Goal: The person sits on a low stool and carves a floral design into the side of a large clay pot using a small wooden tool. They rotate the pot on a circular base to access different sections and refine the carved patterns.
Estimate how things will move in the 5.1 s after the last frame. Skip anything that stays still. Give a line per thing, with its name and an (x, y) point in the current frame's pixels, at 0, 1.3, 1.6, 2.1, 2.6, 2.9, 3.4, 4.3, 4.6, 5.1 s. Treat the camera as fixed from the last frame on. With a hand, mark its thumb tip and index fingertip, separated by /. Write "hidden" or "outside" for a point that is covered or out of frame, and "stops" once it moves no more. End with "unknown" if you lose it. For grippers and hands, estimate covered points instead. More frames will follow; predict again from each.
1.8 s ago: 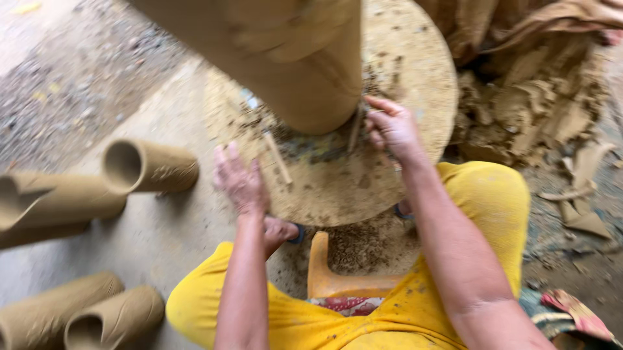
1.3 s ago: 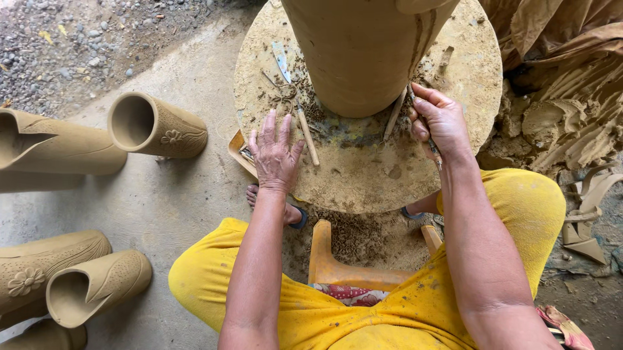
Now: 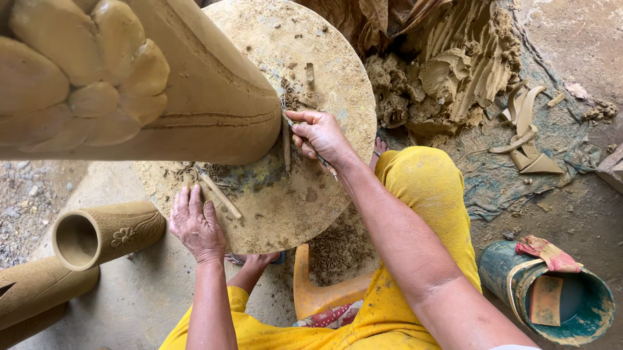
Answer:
large clay pot with flower relief: (131, 83) (131, 83) (152, 117) (152, 114) (156, 114) (151, 112) (146, 111) (159, 95) (152, 103) (172, 115)
round pottery turntable: (253, 124) (253, 124) (248, 129) (246, 129) (245, 131) (243, 134) (239, 138) (242, 138) (236, 148) (238, 145)
thin wooden carving tool: (311, 149) (317, 147) (316, 147) (313, 152) (308, 157) (305, 159) (296, 170) (232, 219) (245, 268) (361, 235)
left hand: (211, 200)/(196, 187) (222, 201)/(206, 189) (224, 201)/(206, 191) (229, 204)/(210, 193) (241, 206)/(219, 196) (251, 205)/(222, 195) (272, 204)/(235, 196) (293, 205)/(258, 192) (288, 204)/(242, 198) (246, 212)/(220, 202)
right hand: (294, 126)/(285, 112) (295, 127)/(287, 112) (294, 127)/(284, 114) (291, 133)/(282, 118) (286, 135)/(278, 118) (282, 138)/(275, 120) (273, 150)/(267, 128) (197, 193)/(194, 165) (224, 265)/(204, 242) (344, 215)/(339, 187)

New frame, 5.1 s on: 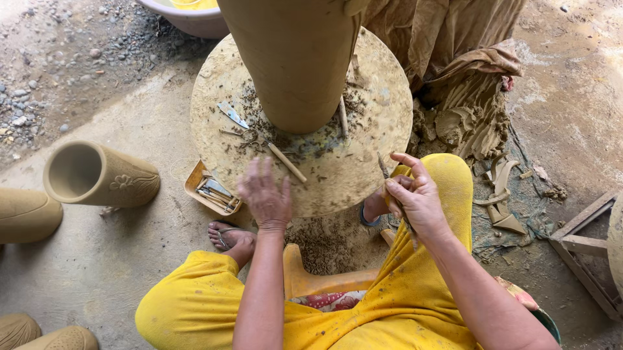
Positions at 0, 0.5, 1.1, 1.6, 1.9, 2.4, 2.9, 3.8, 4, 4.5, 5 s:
large clay pot with flower relief: (294, 53) (303, 59) (318, 54) (312, 65) (325, 44) (336, 35) (335, 30) (311, 55) (311, 55) (283, 14) (281, 21)
round pottery turntable: (302, 112) (299, 111) (295, 114) (298, 113) (294, 114) (291, 113) (290, 115) (305, 109) (305, 109) (313, 118) (316, 116)
thin wooden carving tool: (398, 201) (425, 173) (370, 170) (385, 179) (419, 139) (330, 148) (312, 161) (374, 164) (376, 166) (364, 180) (363, 193)
left hand: (286, 172)/(266, 156) (236, 179)/(218, 181) (238, 179)/(203, 174) (248, 175)/(217, 177) (258, 146)/(232, 133) (267, 155)/(248, 149) (286, 164)/(264, 152) (293, 160)/(283, 164) (292, 155)/(256, 142) (335, 109)/(269, 78) (283, 85)/(243, 57)
right hand: (389, 180)/(389, 159) (419, 194)/(407, 177) (356, 160)/(350, 152) (390, 178)/(374, 157) (397, 147)/(389, 145) (305, 120)/(300, 116) (303, 153)/(294, 149) (370, 151)/(365, 134) (368, 146)/(364, 133) (362, 158)/(357, 147) (354, 168)/(346, 165)

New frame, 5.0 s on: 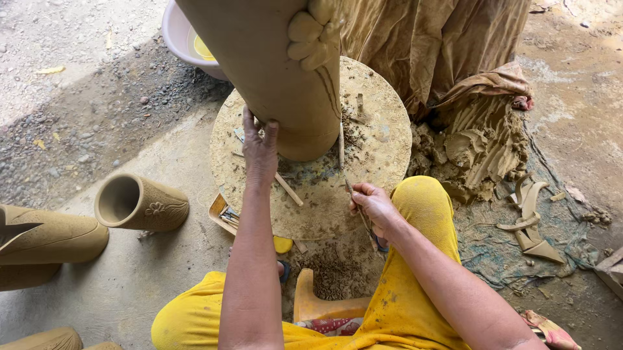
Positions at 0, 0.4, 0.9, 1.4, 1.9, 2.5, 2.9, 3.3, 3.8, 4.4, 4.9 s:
large clay pot with flower relief: (277, 68) (278, 67) (285, 77) (287, 84) (278, 84) (267, 75) (271, 56) (271, 56) (271, 56) (271, 56) (269, 17)
round pottery turntable: (311, 146) (312, 146) (311, 145) (307, 144) (302, 141) (301, 134) (306, 129) (306, 129) (306, 129) (306, 129) (322, 113)
thin wooden carving tool: (364, 217) (362, 210) (369, 213) (358, 205) (313, 168) (301, 152) (300, 151) (306, 154) (306, 152) (332, 165) (353, 158)
left hand: (276, 121)/(246, 99) (253, 180)/(217, 169) (243, 194)/(220, 195) (253, 203)/(225, 208) (276, 187)/(255, 171) (297, 194)/(274, 181) (300, 194)/(277, 182) (300, 194)/(276, 181) (298, 195)/(274, 181) (298, 197)/(275, 183) (286, 130)/(209, 93)
right hand: (353, 192)/(347, 189) (356, 193)/(349, 189) (360, 194)/(357, 175) (350, 195)/(347, 175) (310, 165)/(305, 147) (300, 151)/(293, 128) (297, 153)/(291, 126) (302, 154)/(298, 127) (302, 150)/(297, 121) (334, 156)/(335, 136) (343, 128)/(336, 121)

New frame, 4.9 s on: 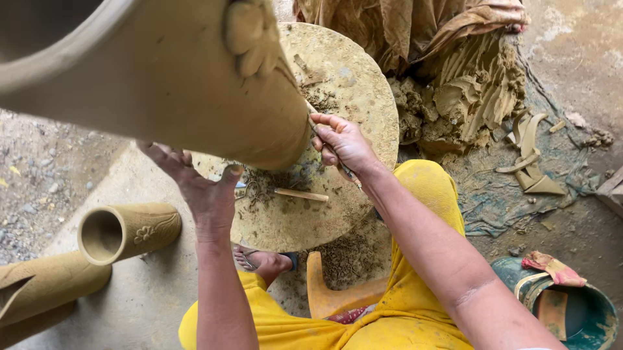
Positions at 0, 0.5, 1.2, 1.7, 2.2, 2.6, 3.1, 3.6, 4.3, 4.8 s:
large clay pot with flower relief: (170, 78) (218, 68) (204, 77) (183, 87) (171, 82) (163, 77) (161, 81) (155, 75) (145, 66) (170, 73)
round pottery turntable: (287, 138) (306, 117) (294, 119) (290, 121) (286, 123) (280, 124) (275, 133) (271, 132) (256, 135) (254, 140)
thin wooden carving tool: (336, 157) (340, 145) (345, 146) (340, 152) (337, 160) (334, 164) (335, 167) (336, 167) (330, 171) (331, 174)
left hand: (249, 167)/(143, 143) (239, 166)/(213, 146) (250, 176)/(230, 160) (259, 180)/(239, 160) (268, 170)/(235, 145) (278, 161)/(246, 143) (284, 158)/(224, 143) (289, 150)/(205, 145) (288, 145)/(192, 139) (289, 146)/(190, 146)
right hand: (318, 127)/(309, 117) (325, 119)/(314, 109) (321, 123)/(308, 114) (320, 130)/(310, 117) (317, 136)/(309, 123) (313, 137)/(304, 123) (310, 137)/(301, 125) (309, 137)/(297, 125) (300, 136)/(287, 128) (298, 135)/(286, 126)

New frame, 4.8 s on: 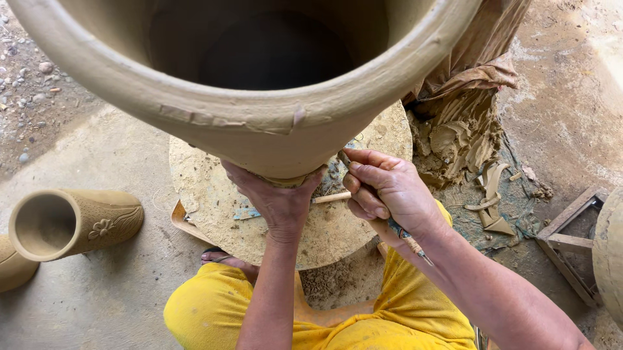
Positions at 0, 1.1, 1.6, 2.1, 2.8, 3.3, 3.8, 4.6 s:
large clay pot with flower relief: (263, 83) (265, 87) (261, 79) (246, 60) (210, 100) (162, 132) (194, 137) (183, 112)
round pottery turntable: (291, 156) (289, 156) (297, 160) (345, 146) (341, 134) (307, 145) (326, 139) (323, 137)
thin wooden carving tool: (384, 208) (396, 226) (413, 232) (430, 231) (390, 174) (384, 160) (380, 182) (366, 184)
left hand: (324, 167)/(226, 152) (326, 165)/(227, 152) (331, 164)/(225, 152) (340, 140)/(245, 177) (267, 186)/(211, 168) (215, 206)/(196, 193) (205, 167)/(158, 144) (229, 172)/(185, 140)
right hand: (356, 164)/(338, 150) (361, 171)/(338, 159) (386, 182)/(363, 158) (422, 205)/(418, 177) (375, 145)/(358, 127) (371, 135)/(351, 123) (366, 159)/(348, 144) (354, 158)/(342, 143)

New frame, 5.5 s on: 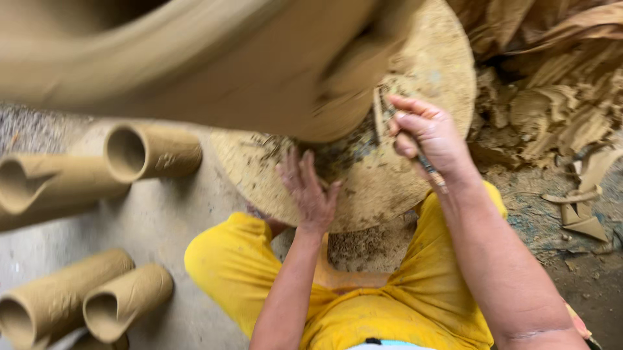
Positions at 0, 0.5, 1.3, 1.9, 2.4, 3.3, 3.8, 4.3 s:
large clay pot with flower relief: (238, 58) (238, 58) (219, 42) (212, 41) (205, 32) (214, 12) (214, 13) (228, 20)
round pottery turntable: (341, 107) (359, 96) (353, 96) (347, 101) (340, 104) (329, 116) (322, 119) (316, 119)
thin wooden carving tool: (414, 146) (398, 150) (394, 148) (405, 152) (406, 153) (408, 161) (405, 170) (401, 181)
left hand: (337, 180)/(305, 152) (313, 164)/(255, 141) (304, 153)/(284, 118) (319, 151)/(298, 119) (333, 146)/(303, 112) (344, 136)/(262, 107) (351, 131)/(248, 115) (356, 125)/(249, 126)
right hand: (399, 115)/(388, 98) (386, 123)/(374, 104) (382, 121)/(371, 103) (389, 121)/(375, 104) (389, 119)/(376, 103) (385, 124)/(372, 101) (383, 126)/(369, 104) (376, 135)/(365, 109)

